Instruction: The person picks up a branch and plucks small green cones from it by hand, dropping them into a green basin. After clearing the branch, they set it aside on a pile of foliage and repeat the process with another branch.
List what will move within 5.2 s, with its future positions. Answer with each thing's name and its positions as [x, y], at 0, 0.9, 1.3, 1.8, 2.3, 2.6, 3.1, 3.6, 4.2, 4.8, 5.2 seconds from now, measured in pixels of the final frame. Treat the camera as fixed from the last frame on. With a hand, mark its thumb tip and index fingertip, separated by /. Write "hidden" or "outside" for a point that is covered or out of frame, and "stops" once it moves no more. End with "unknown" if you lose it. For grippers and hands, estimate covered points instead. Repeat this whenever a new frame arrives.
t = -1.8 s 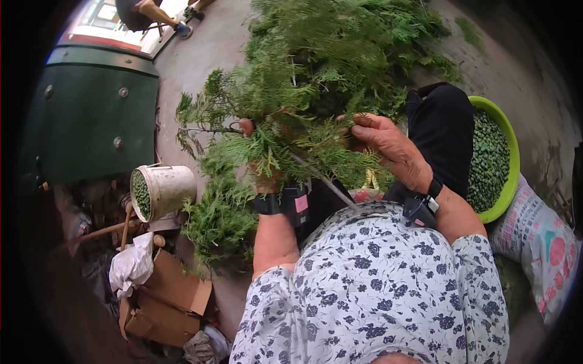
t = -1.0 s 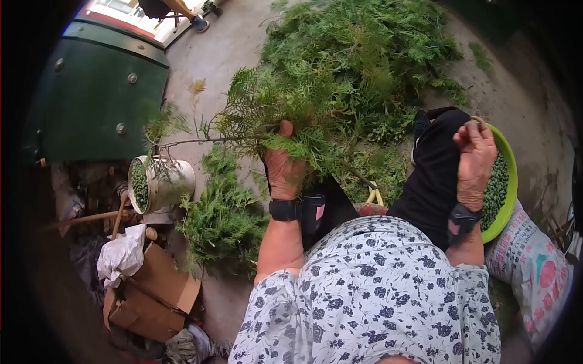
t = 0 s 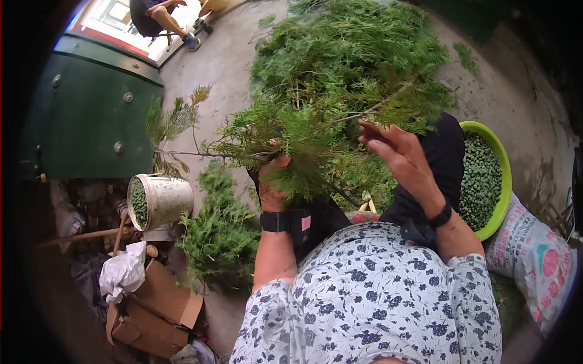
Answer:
long cypress branch: [282, 138] [293, 132] [295, 120] [288, 90] [272, 52] [288, 115] [244, 169] [241, 198] [240, 215] [241, 223] [246, 226]
left hand: [283, 156]/[287, 144] [315, 145]/[312, 141] [318, 127]/[317, 123] [298, 128]/[308, 111] [254, 86]/[259, 64] [235, 131]/[242, 104] [202, 177]/[203, 158] [204, 212]/[202, 198] [212, 234]/[209, 222] [222, 240]/[216, 231] [227, 241]/[222, 232]
right hand: [373, 145]/[365, 130] [363, 127]/[359, 127] [372, 130]/[369, 121] [384, 125]/[378, 119] [426, 91]/[413, 88] [440, 88]/[416, 90] [387, 106]/[373, 111] [348, 142]/[341, 140] [330, 158]/[329, 153] [323, 161]/[324, 155] [328, 152]/[329, 150]

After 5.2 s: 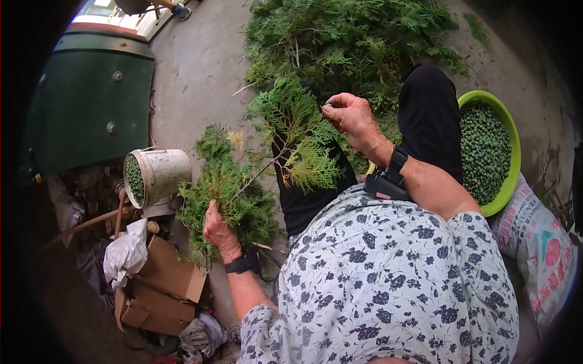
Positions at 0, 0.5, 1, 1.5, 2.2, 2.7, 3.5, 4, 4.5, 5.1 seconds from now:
long cypress branch: [239, 193] [237, 195] [236, 196] [240, 194] [227, 173] [250, 187] [240, 179] [197, 168] [175, 193] [145, 275]
left hand: [219, 210]/[214, 201] [221, 212]/[214, 205] [221, 211]/[212, 203] [219, 211]/[213, 202] [208, 205]/[200, 191] [218, 201]/[217, 191] [222, 210]/[216, 199] [191, 185]/[197, 191] [172, 206]/[178, 212] [147, 287]/[144, 292]
right hand: [323, 108]/[325, 106] [350, 76]/[347, 80] [332, 116]/[330, 110] [323, 115]/[322, 116] [345, 82]/[339, 82] [344, 54]/[337, 54] [352, 47]/[350, 43] [359, 54]/[352, 54] [359, 65]/[354, 66] [367, 71]/[363, 73]

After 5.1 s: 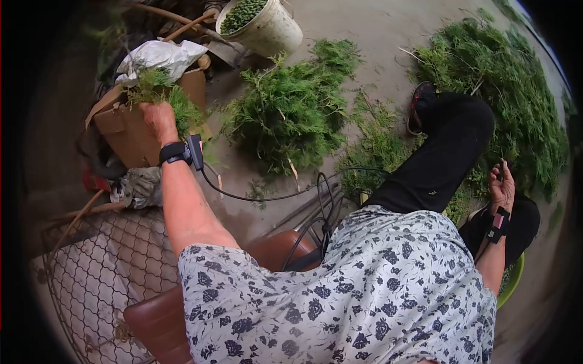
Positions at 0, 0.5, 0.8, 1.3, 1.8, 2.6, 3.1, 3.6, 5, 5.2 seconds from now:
long cypress branch: [159, 91] [266, 77] [282, 93] [496, 73] stops
small cypress sprig: hidden hidden hidden hidden hidden hidden hidden hidden [501, 188] [516, 162]
left hand: [161, 103]/[151, 104] [281, 115]/[275, 107] [318, 146]/[308, 141] [277, 128]/[268, 132] [282, 95]/[272, 81] [308, 133]/[297, 127] [377, 48]/[370, 42] [514, 80]/[513, 81] [535, 105]/[532, 107] [537, 109]/[535, 110]
right hand: [505, 163]/[502, 161] [504, 179]/[502, 179] [504, 179]/[502, 179] [494, 172]/[493, 175] [492, 171]/[491, 172] [522, 180]/[519, 174] [529, 279]/[529, 275] [507, 308]/[505, 306] [503, 186]/[504, 186] [516, 167]/[517, 163]

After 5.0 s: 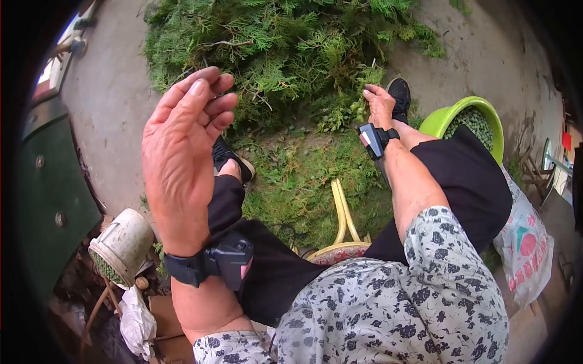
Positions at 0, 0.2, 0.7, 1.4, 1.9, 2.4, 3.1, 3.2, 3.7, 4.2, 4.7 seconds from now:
small cypress sprig: [363, 96] [337, 72] [312, 114] [270, 70] [267, 84] [257, 94] [221, 89] [221, 94] [252, 86] [230, 95] [202, 88]
handful of green cones: hidden hidden hidden hidden hidden hidden [310, 105] [311, 105] [317, 105] [324, 105] [332, 105]
left hand: [195, 84]/[211, 71] [205, 85]/[217, 69] [286, 129]/[280, 78] [285, 113]/[289, 115] [296, 126]/[289, 137] [288, 132]/[287, 140] [239, 119]/[243, 85] [235, 121]/[245, 84] [277, 125]/[282, 93] [255, 131]/[261, 100] [223, 115]/[228, 88]
right hand: [362, 91]/[364, 84] [345, 79]/[341, 70] [328, 79]/[313, 75] [283, 125]/[273, 89] [276, 132]/[278, 108] [265, 116]/[274, 106] [322, 54]/[279, 46] [320, 59]/[279, 47] [326, 50]/[300, 39] [294, 93]/[273, 81] [336, 44]/[317, 42]

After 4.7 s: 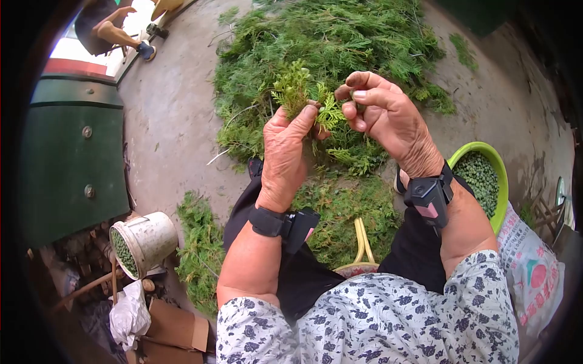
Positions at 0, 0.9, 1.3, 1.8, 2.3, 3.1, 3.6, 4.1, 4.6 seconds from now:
small cypress sprig: [302, 96] [318, 102] [323, 102] [331, 105] [322, 108] [321, 111] [325, 118] [330, 114] [332, 124]
handful of green cones: [358, 105] [369, 110] [373, 112] [380, 101] [386, 91] [386, 105] [385, 116] [381, 118] [377, 120]
left hand: [311, 109]/[313, 100] [322, 114]/[322, 106] [322, 111]/[325, 114] [331, 116]/[339, 113] [319, 117]/[320, 123] [326, 112]/[327, 115] [329, 122]/[332, 115] [341, 126]/[340, 120] [332, 125]/[336, 122]
right hand: [359, 81]/[353, 82] [339, 114]/[333, 116] [364, 81]/[354, 86] [349, 95]/[346, 96] [385, 67]/[376, 69] [341, 110]/[339, 111] [369, 86]/[359, 89] [349, 106]/[348, 108] [365, 92]/[360, 103]

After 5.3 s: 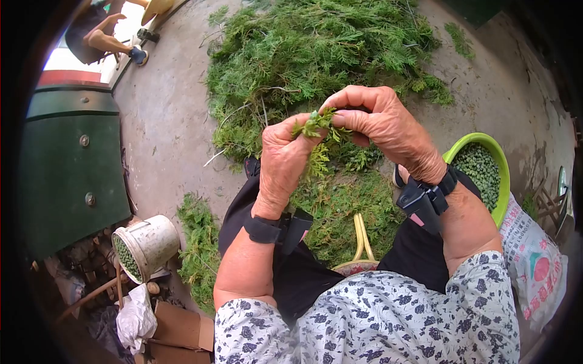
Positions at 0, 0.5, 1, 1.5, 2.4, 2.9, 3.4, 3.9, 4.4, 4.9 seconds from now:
small cypress sprig: [319, 127] [331, 133] [331, 135] [320, 127] [314, 119] [313, 121] [313, 121] [325, 126] [324, 137] [327, 135]
handful of green cones: [364, 115] [363, 115] [366, 112] [368, 110] [351, 107] [348, 117] [358, 116] [357, 118] [355, 120] [343, 112]
left hand: [322, 130]/[327, 121] [324, 136]/[332, 120] [309, 141]/[322, 117] [324, 123]/[325, 118] [327, 119]/[330, 125] [321, 124]/[322, 130] [319, 116]/[321, 125] [328, 124]/[326, 118] stops
right hand: [334, 117]/[328, 115] [353, 91]/[344, 98] [335, 119]/[329, 111] [358, 82]/[348, 86] [338, 114]/[335, 114] [337, 120]/[332, 110] [347, 92]/[339, 92] [334, 117]/[327, 112] [346, 100]/[340, 106] [328, 120]/[328, 117]

